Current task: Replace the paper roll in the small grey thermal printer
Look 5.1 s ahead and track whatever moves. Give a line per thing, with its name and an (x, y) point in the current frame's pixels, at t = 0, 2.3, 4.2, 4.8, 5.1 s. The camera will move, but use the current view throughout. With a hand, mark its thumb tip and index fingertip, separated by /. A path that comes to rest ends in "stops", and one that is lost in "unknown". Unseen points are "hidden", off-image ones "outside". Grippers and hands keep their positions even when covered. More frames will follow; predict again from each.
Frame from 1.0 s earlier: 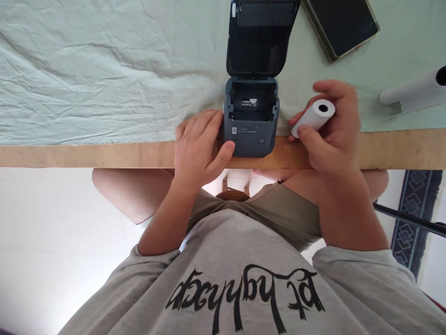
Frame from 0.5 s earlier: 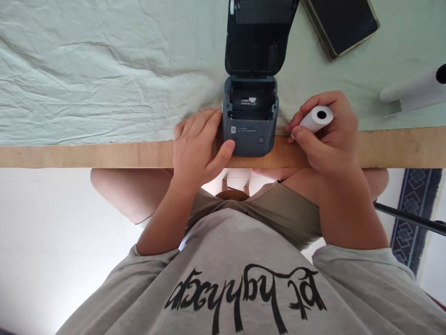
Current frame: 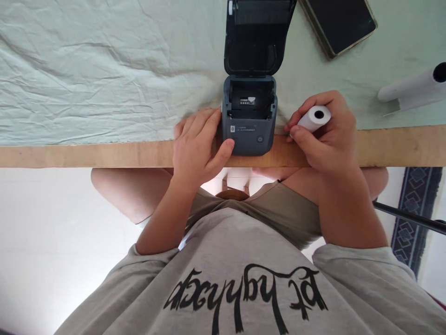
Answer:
white paper roll with narrow core: (311, 121) (306, 109) (251, 82) (242, 94) (246, 106)
left hand: (235, 141)/(227, 113) (235, 142)/(230, 111) outside outside unknown
right hand: (288, 131)/(295, 119) (297, 122)/(306, 94) (251, 92)/(250, 83) (251, 100)/(250, 110) (249, 133)/(254, 146)

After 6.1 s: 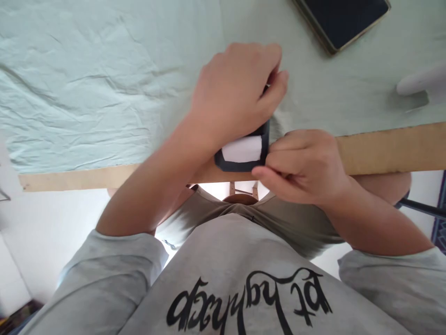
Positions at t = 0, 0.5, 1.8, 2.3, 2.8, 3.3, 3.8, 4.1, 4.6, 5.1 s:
small grey thermal printer with hinged lid: (244, 132) (242, 133) (239, 128) (240, 126) (241, 126) (241, 125) (241, 124) (241, 126) (241, 122) (241, 122)
white paper roll with narrow core: (242, 149) (242, 149) (242, 149) (242, 149) (242, 149) (242, 149) (241, 124) (241, 125) (355, 65) (317, 86)
left hand: (274, 69)/(269, 86) (274, 80)/(268, 98) (248, 179)/(216, 115) (248, 171)/(220, 115) (248, 175)/(217, 115) (243, 165)/(219, 117) (243, 166)/(220, 117) (218, 171)/(218, 116) (218, 167)/(218, 116) (221, 165)/(216, 117)
right hand: (252, 165)/(278, 179) (290, 94)/(314, 144) (282, 123)/(254, 82) (280, 122)/(261, 74) (276, 121)/(267, 71) (268, 101)/(260, 74) (254, 116)/(241, 101) (258, 121)/(240, 106) (312, 93)/(331, 75) (292, 106)/(324, 51)

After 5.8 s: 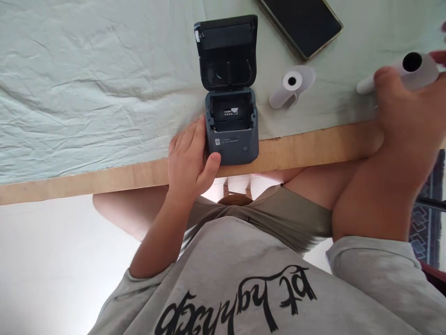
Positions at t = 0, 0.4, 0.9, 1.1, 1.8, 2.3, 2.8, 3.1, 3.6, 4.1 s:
white paper roll with wide black core: (399, 73) (345, 85) (335, 87) (337, 78) (226, 103) (228, 114) (230, 124) (231, 122) (232, 125) (232, 143)
left hand: (218, 156)/(213, 116) (219, 155)/(211, 116) (219, 154)/(212, 116) (219, 154)/(212, 116) (219, 157)/(211, 116) (219, 154)/(210, 116) (204, 93)/(192, 67) (232, 121)/(206, 55) (231, 136)/(200, 56) (232, 136)/(217, 79)
right hand: (365, 80)/(414, 40) (327, 104)/(349, 57) (313, 104)/(342, 54) (327, 109)/(343, 57) (237, 109)/(229, 114) (235, 114)/(235, 121) (238, 139)/(238, 144) (238, 149)/(239, 151) (242, 152)/(243, 160) (243, 149)/(245, 160)

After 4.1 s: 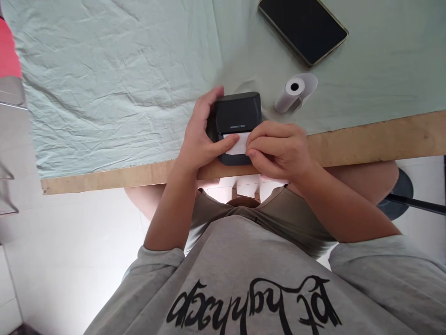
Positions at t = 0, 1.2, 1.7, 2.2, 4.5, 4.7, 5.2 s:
white paper roll with wide black core: (238, 143) (241, 143) (241, 143) (241, 143) (390, 60) (371, 79) (344, 82)
left hand: (238, 137)/(226, 87) (229, 123)/(224, 95) (246, 172)/(220, 117) (244, 172)/(221, 119) (240, 170)/(221, 125) stops
right hand: (248, 149)/(250, 159) (252, 125)/(271, 132) (251, 126)/(259, 123) (252, 126)/(262, 130) (375, 65)/(388, 59) (343, 79)/(366, 85) (329, 105)/(364, 59)

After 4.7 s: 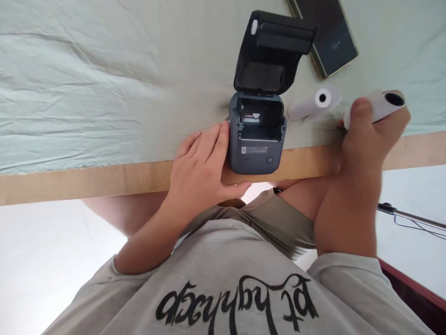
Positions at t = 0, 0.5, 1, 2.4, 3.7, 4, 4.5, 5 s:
white paper roll with narrow core: (311, 104) (311, 104) (311, 104) (269, 106) (244, 168) (244, 169) (241, 170) (255, 161)
white paper roll with wide black core: (376, 107) (351, 103) (358, 110) stops
left hand: (247, 179)/(232, 125) (245, 179)/(232, 125) (244, 178)/(232, 125) (247, 179)/(230, 125) (243, 183)/(241, 153) (241, 178)/(241, 155) (237, 184)/(232, 148) (243, 178)/(241, 144)
right hand: (353, 100)/(364, 110) (331, 121)/(371, 86) (299, 119)/(310, 86) (278, 115)/(260, 104) (247, 170)/(248, 176) (244, 173)/(247, 180) (236, 180)/(243, 184) (255, 165)/(263, 169)

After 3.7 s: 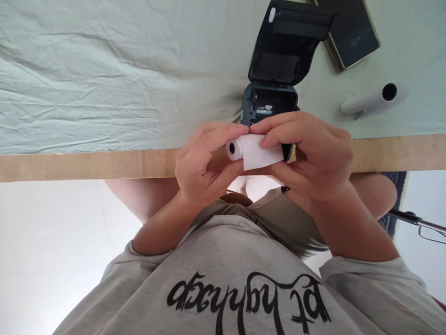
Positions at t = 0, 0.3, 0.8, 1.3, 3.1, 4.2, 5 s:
white paper roll with narrow core: (255, 150) (255, 151) (252, 154) (266, 145) (273, 139) stops
left hand: (254, 163)/(254, 128) (251, 160)/(255, 128) (247, 166)/(244, 131) (254, 161)/(254, 125) (257, 141)/(251, 77) (268, 139)/(276, 103) (264, 171)/(253, 105)
right hand: (258, 153)/(259, 155) (255, 155)/(258, 161) (247, 162)/(254, 164) (266, 149)/(274, 149) (305, 99)/(352, 13) (280, 119)/(282, 84) (291, 115)/(285, 86)

